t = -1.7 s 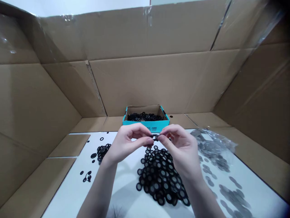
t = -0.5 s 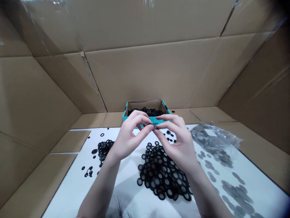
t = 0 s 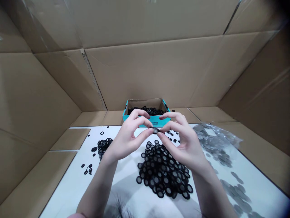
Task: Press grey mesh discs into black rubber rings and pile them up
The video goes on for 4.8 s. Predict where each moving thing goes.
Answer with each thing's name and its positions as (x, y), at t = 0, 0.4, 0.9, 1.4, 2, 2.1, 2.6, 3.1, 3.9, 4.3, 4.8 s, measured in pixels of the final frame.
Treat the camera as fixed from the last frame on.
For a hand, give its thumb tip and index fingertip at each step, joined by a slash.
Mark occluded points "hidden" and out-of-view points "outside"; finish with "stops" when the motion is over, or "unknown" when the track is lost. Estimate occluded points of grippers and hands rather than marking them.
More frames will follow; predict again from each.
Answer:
left hand: (153, 130)/(153, 132) (152, 130)/(152, 133) (156, 128)/(155, 132) (154, 134)/(155, 135) (155, 131)/(154, 134) (155, 132)/(154, 135) (157, 131)/(155, 132) (155, 131)/(155, 134) (156, 129)/(155, 130) (155, 128)/(154, 129) (161, 138)/(158, 129)
right hand: (159, 133)/(161, 136) (158, 131)/(158, 134) (160, 130)/(162, 134) (157, 131)/(156, 132) (160, 131)/(164, 136) (159, 132)/(162, 136) (160, 130)/(163, 134) (158, 130)/(158, 131) (157, 129)/(159, 130) (159, 129)/(158, 131) (158, 128)/(158, 137)

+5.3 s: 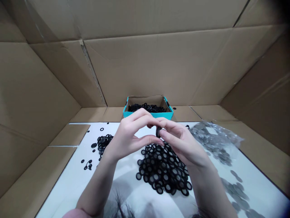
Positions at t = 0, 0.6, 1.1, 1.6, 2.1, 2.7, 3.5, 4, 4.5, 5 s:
black rubber ring: (159, 132) (157, 136) (160, 126) (159, 131) (158, 131) (160, 127) (157, 140) hidden hidden hidden
grey mesh disc: (159, 132) (158, 137) (160, 127) (159, 132) (158, 133) (160, 128) (157, 141) hidden hidden hidden
bunch of grey mesh discs: (238, 194) (238, 194) (238, 194) (238, 194) (238, 194) (238, 194) (238, 194) (238, 194) (232, 195) (231, 196)
left hand: (166, 143)/(163, 128) (159, 137)/(165, 137) (158, 131)/(155, 136) (157, 136)/(152, 140) (155, 135)/(144, 143) (157, 131)/(150, 139) (146, 136)/(141, 139) (111, 136)/(109, 135) (111, 136)/(110, 135) (111, 133)/(110, 132)
right hand: (158, 130)/(156, 133) (156, 134)/(158, 141) (158, 127)/(158, 128) (158, 133)/(159, 134) (158, 132)/(161, 134) (160, 128)/(162, 130) (158, 140)/(159, 143) (170, 157)/(167, 155) (214, 177)/(216, 173) (222, 177)/(221, 173)

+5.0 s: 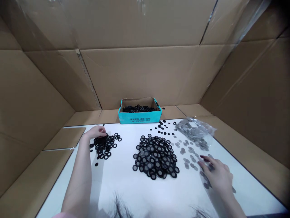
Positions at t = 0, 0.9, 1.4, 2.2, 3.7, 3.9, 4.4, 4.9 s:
bunch of grey mesh discs: (208, 173) (197, 154) (198, 154) (198, 154) (193, 143) stops
black rubber ring: (106, 134) (106, 133) (107, 132) (107, 132) (137, 126) (134, 123) (140, 121) (142, 117)
grey mesh disc: hidden hidden hidden hidden hidden (188, 141) (165, 123) (143, 118)
left hand: (107, 134)/(106, 133) (108, 133)/(104, 133) (108, 133)/(105, 132) (110, 132)/(105, 132) (138, 124)/(138, 125) (135, 122)/(136, 123) (140, 119)/(140, 117) (141, 119)/(142, 114)
right hand: (202, 159)/(202, 158) (184, 150)/(189, 142) (200, 145)/(198, 141) (200, 148)/(198, 147) (177, 127)/(178, 131) (186, 137)/(190, 142) (166, 123)/(166, 124) (144, 117)/(145, 114)

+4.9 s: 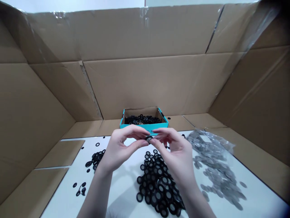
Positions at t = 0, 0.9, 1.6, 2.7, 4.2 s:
left hand: (148, 141)/(149, 136) (148, 136)/(147, 140) (149, 142)/(147, 145) (149, 147)/(148, 149) (149, 145)/(148, 148)
right hand: (151, 137)/(152, 134) (152, 141)/(153, 146) (155, 142)/(157, 148) (153, 142)/(155, 150) (152, 142)/(152, 146)

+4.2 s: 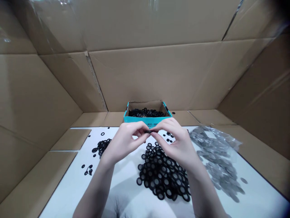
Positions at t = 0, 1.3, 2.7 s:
black rubber ring: (150, 131) (151, 130) (158, 145)
grey mesh disc: (150, 131) (151, 130) (158, 145)
left hand: (150, 134)/(149, 137) (156, 137)/(153, 127) (143, 142)/(149, 128)
right hand: (153, 132)/(153, 136) (155, 127)/(155, 133) (158, 145)/(158, 146)

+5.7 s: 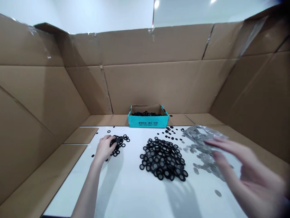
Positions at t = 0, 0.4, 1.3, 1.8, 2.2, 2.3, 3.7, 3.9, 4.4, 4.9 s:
black rubber ring: hidden hidden (133, 130) (152, 129) (155, 131) (155, 130) (154, 134) (154, 134) (152, 131) (154, 130)
grey mesh disc: (218, 193) (217, 190) (165, 137) (155, 130) (156, 130) (156, 130) (155, 134) (155, 134) (153, 132) (155, 130)
left hand: (115, 143)/(117, 139) (112, 143)/(111, 142) (134, 131)/(131, 130) (154, 129)/(151, 129) (156, 132)/(154, 132) (155, 131)/(154, 132) (154, 134)/(151, 138) (154, 134)/(152, 138) (150, 132)/(150, 135) (153, 130)/(152, 133)
right hand: (216, 166)/(211, 157) (217, 192)/(213, 187) (166, 137)/(165, 135) (155, 127)/(156, 126) (155, 128)/(156, 126) (154, 129)/(155, 126) (155, 133)/(157, 138) (155, 133)/(157, 138) (154, 131)/(154, 135) (156, 129)/(158, 133)

